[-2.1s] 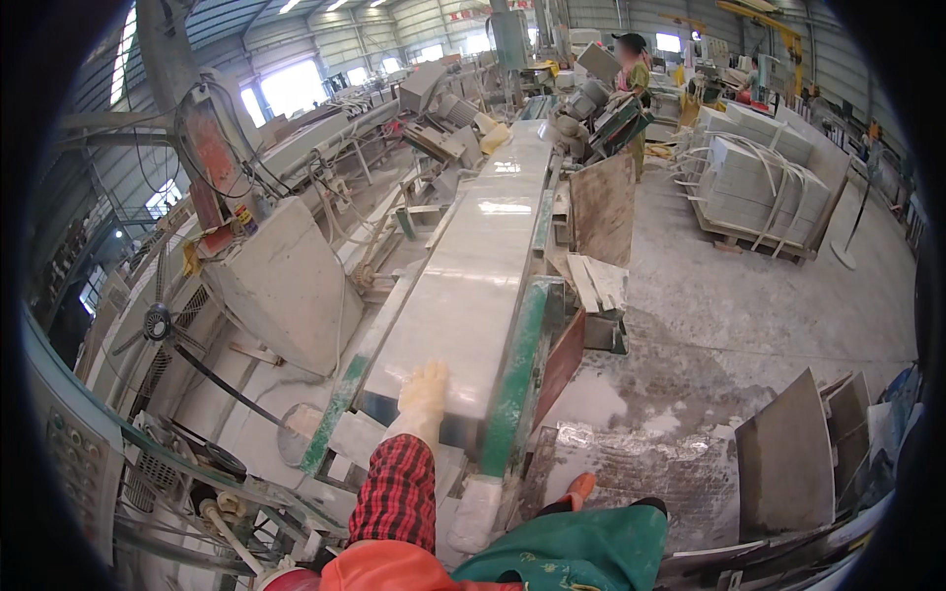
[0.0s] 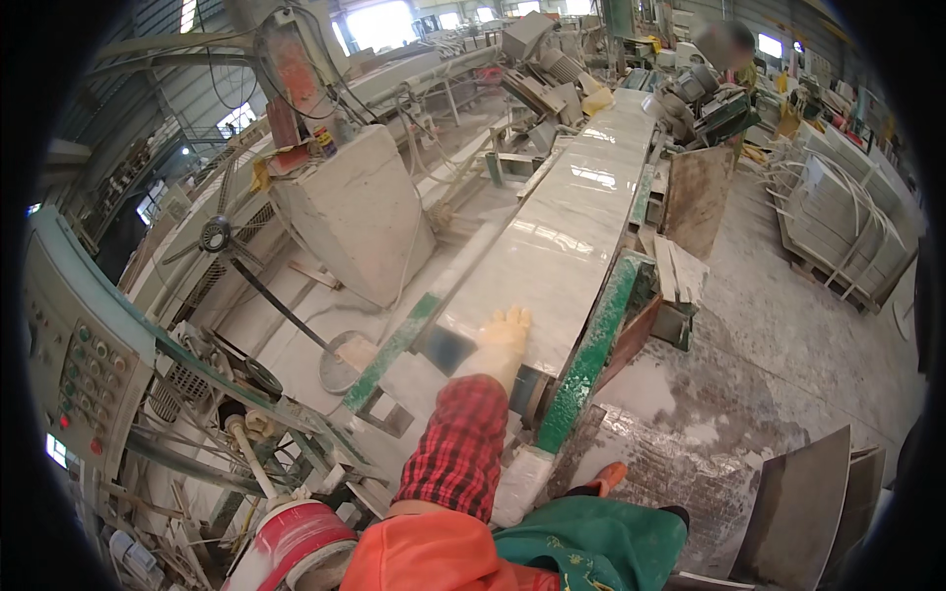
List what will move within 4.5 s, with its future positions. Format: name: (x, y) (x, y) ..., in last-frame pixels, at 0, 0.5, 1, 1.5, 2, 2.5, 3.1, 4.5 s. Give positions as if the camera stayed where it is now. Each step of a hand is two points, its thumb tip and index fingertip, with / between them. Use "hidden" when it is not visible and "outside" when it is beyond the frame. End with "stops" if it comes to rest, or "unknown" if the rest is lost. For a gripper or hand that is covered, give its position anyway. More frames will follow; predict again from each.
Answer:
white rectangular marble tile: hidden hidden hidden hidden hidden hidden (809, 483) (489, 350)
left hand: (515, 335)/(524, 313) (520, 328)/(525, 310) (518, 328)/(524, 309) (519, 328)/(525, 307) (503, 346)/(516, 318) (506, 348)/(517, 323) (684, 399)/(684, 385) (469, 356)/(474, 357)

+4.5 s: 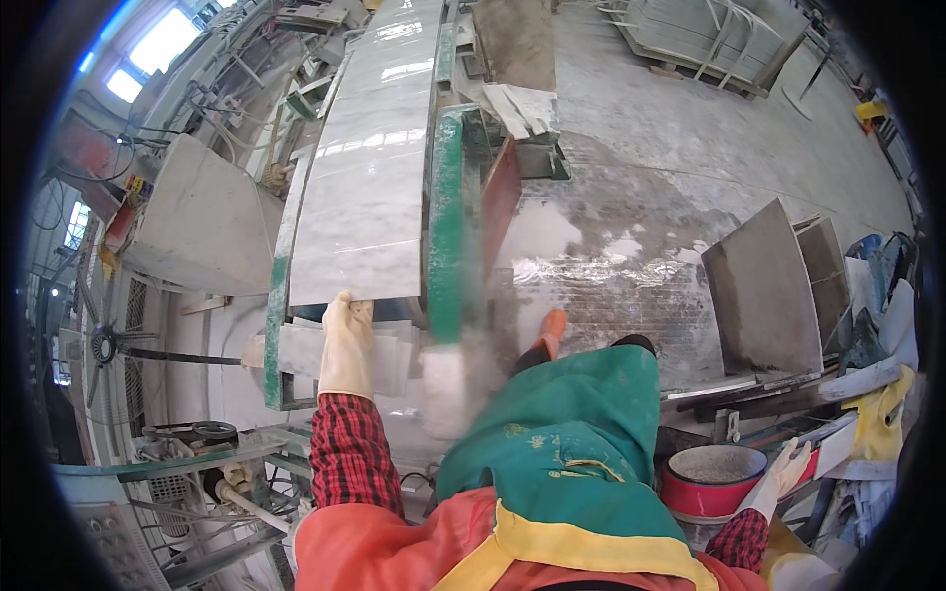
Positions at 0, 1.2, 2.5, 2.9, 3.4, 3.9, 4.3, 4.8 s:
white rectangular marble tile: (355, 275) (360, 246) hidden hidden hidden hidden hidden hidden
left hand: (345, 290)/(350, 288) (374, 263)/(380, 216) (444, 217)/(429, 189) (431, 222)/(416, 203) (401, 230)/(388, 221) (406, 228)/(393, 221) (425, 227)/(411, 217) (431, 231)/(417, 219)
right hand: (796, 440)/(810, 442) (802, 457)/(804, 467) (781, 455)/(801, 463) (779, 457)/(798, 465) (775, 459)/(795, 466) (797, 457)/(806, 465) (791, 455)/(801, 463) unknown

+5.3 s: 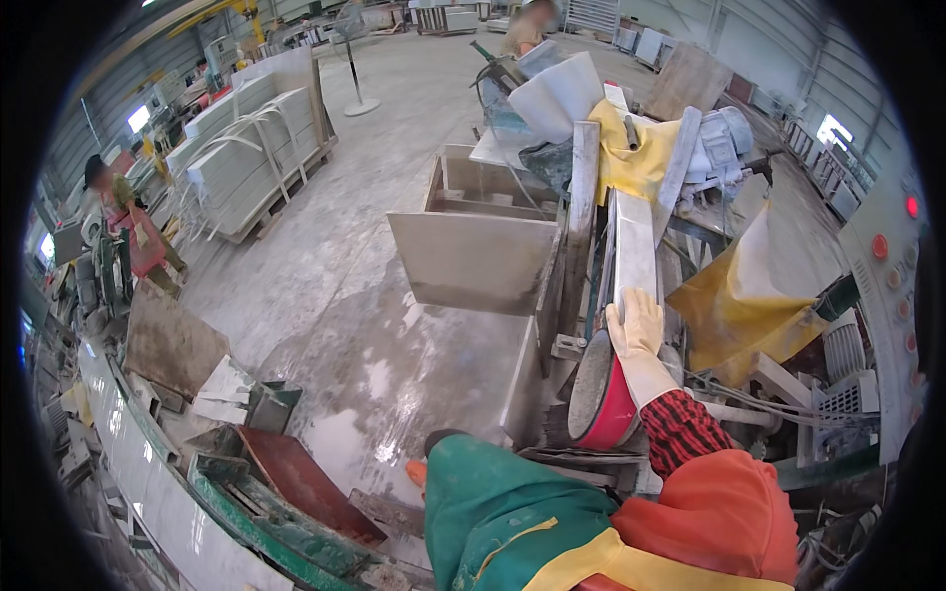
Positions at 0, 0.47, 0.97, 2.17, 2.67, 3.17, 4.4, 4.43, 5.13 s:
white rectangular marble tile: hidden (237, 577) outside outside stops
white rectangular marble tile: (637, 259) (637, 259) (630, 258) (264, 520) outside outside stops
left hand: (273, 566)/(262, 565) (265, 569)/(253, 568) outside/(251, 586) (283, 531)/(277, 514) outside outside outside stops
right hand: (615, 308)/(628, 293) (617, 313)/(630, 296) (620, 312)/(638, 294) (350, 518)/(301, 490) (383, 416)/(356, 395) (622, 258)/(637, 245) (630, 293)/(640, 276) (631, 294)/(640, 276) (631, 302)/(639, 283)

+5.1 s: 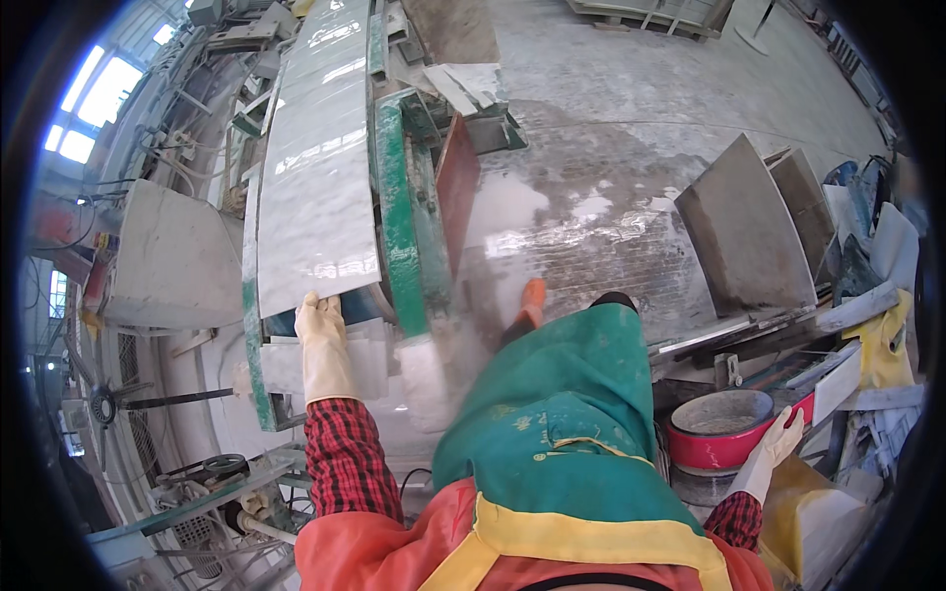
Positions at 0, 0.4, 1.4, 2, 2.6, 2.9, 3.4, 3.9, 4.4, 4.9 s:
white rectangular marble tile: (318, 276) (319, 272) (317, 265) (314, 251) stops
left hand: (313, 293)/(309, 289) (312, 286)/(314, 288) (319, 287)/(313, 240) (428, 254)/(419, 216) (444, 266)/(433, 236) (448, 269)/(438, 235) (450, 269)/(443, 243) (451, 270)/(444, 253) stops
right hand: (789, 409)/(802, 408) (786, 409)/(801, 409) (802, 389)/(817, 394) (792, 389)/(810, 394) (779, 392)/(806, 397) (783, 394)/(801, 399) (790, 394)/(806, 392) (788, 396)/(805, 394) (787, 391)/(809, 401) (808, 391)/(814, 388)

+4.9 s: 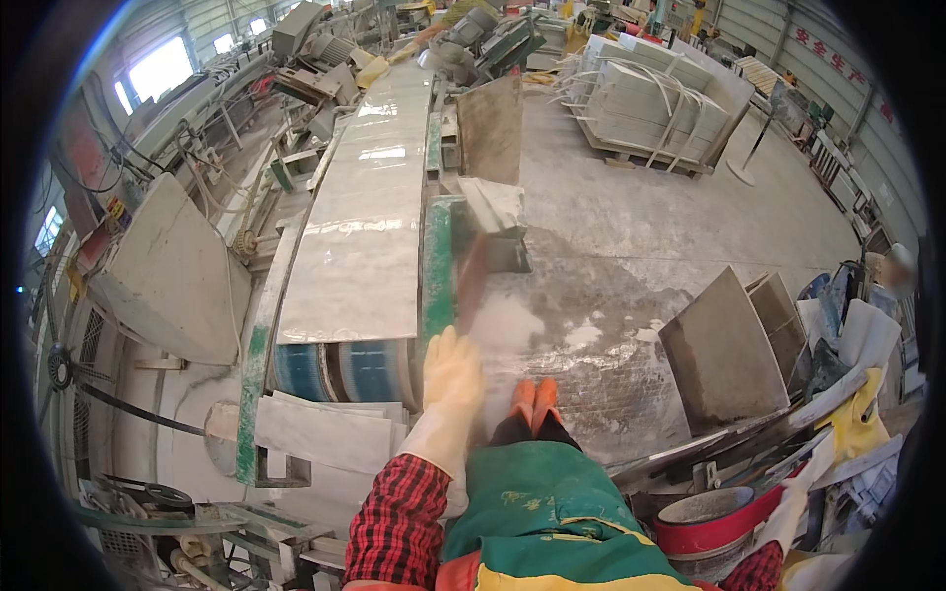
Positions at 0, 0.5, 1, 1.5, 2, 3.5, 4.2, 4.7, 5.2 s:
white rectangular marble tile: (809, 473) (784, 355) (399, 328) (344, 368) (343, 358) (350, 343) (350, 340) stops
left hand: (482, 371)/(475, 351) (491, 368)/(483, 345) (391, 336)/(398, 325) (324, 379)/(333, 377) (331, 363)/(328, 364) (339, 349)/(343, 348) (352, 349)/(366, 310) (355, 340)/(366, 304) (347, 345)/(366, 303)
right hand: (788, 480)/(794, 478) (770, 383)/(778, 364) (464, 378)/(436, 334) (626, 347)/(630, 321) (753, 416)/(758, 411) (739, 434)/(743, 426) (785, 453)/(796, 443) (792, 485)/(803, 487) (789, 489)/(799, 491)

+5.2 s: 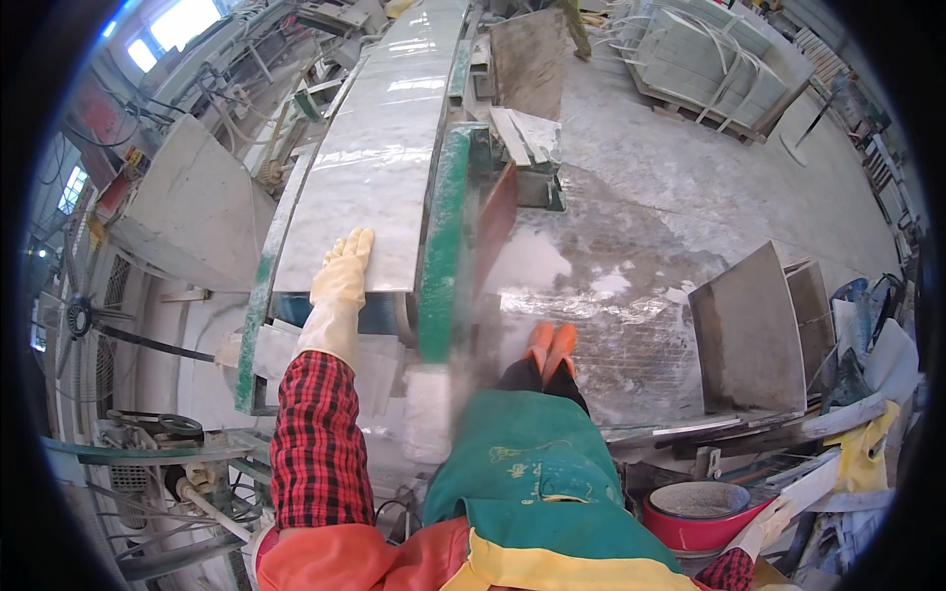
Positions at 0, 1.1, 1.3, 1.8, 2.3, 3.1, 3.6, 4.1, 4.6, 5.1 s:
white rectangular marble tile: (807, 486) (807, 486) (807, 486) (807, 486) (807, 486) (807, 486) (807, 486) (803, 503) (788, 330) (385, 256)
left hand: (345, 276)/(366, 233) (361, 274)/(372, 235) (444, 263)/(456, 238) (465, 272)/(472, 249) (468, 273)/(475, 246) (465, 271)/(473, 248) (470, 270)/(478, 248) (475, 270)/(478, 251) (478, 270)/(481, 247) (381, 266)/(386, 252)
right hand: (783, 498)/(792, 502) (788, 491)/(798, 494) (789, 482)/(796, 488) (781, 485)/(790, 491) (772, 493)/(785, 496) (762, 494)/(780, 496) (759, 496)/(777, 504) (782, 497)/(788, 496) (803, 326)/(797, 325) (454, 302)/(429, 257)

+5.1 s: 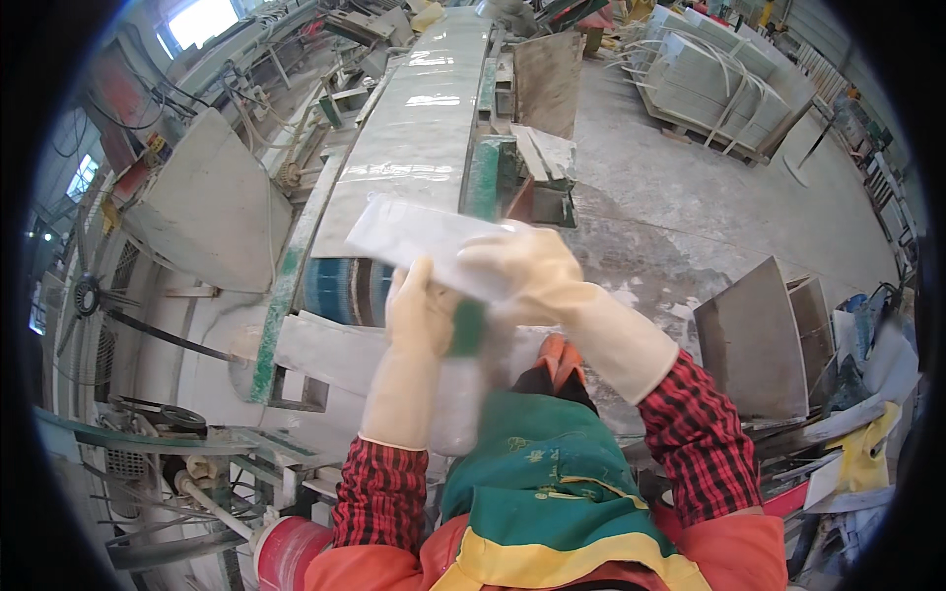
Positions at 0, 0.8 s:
white rectangular marble tile: (432, 247) (375, 279)
left hand: (421, 260)/(424, 248) (365, 289)/(364, 286)
right hand: (494, 295)/(471, 251) (785, 393)/(796, 383)

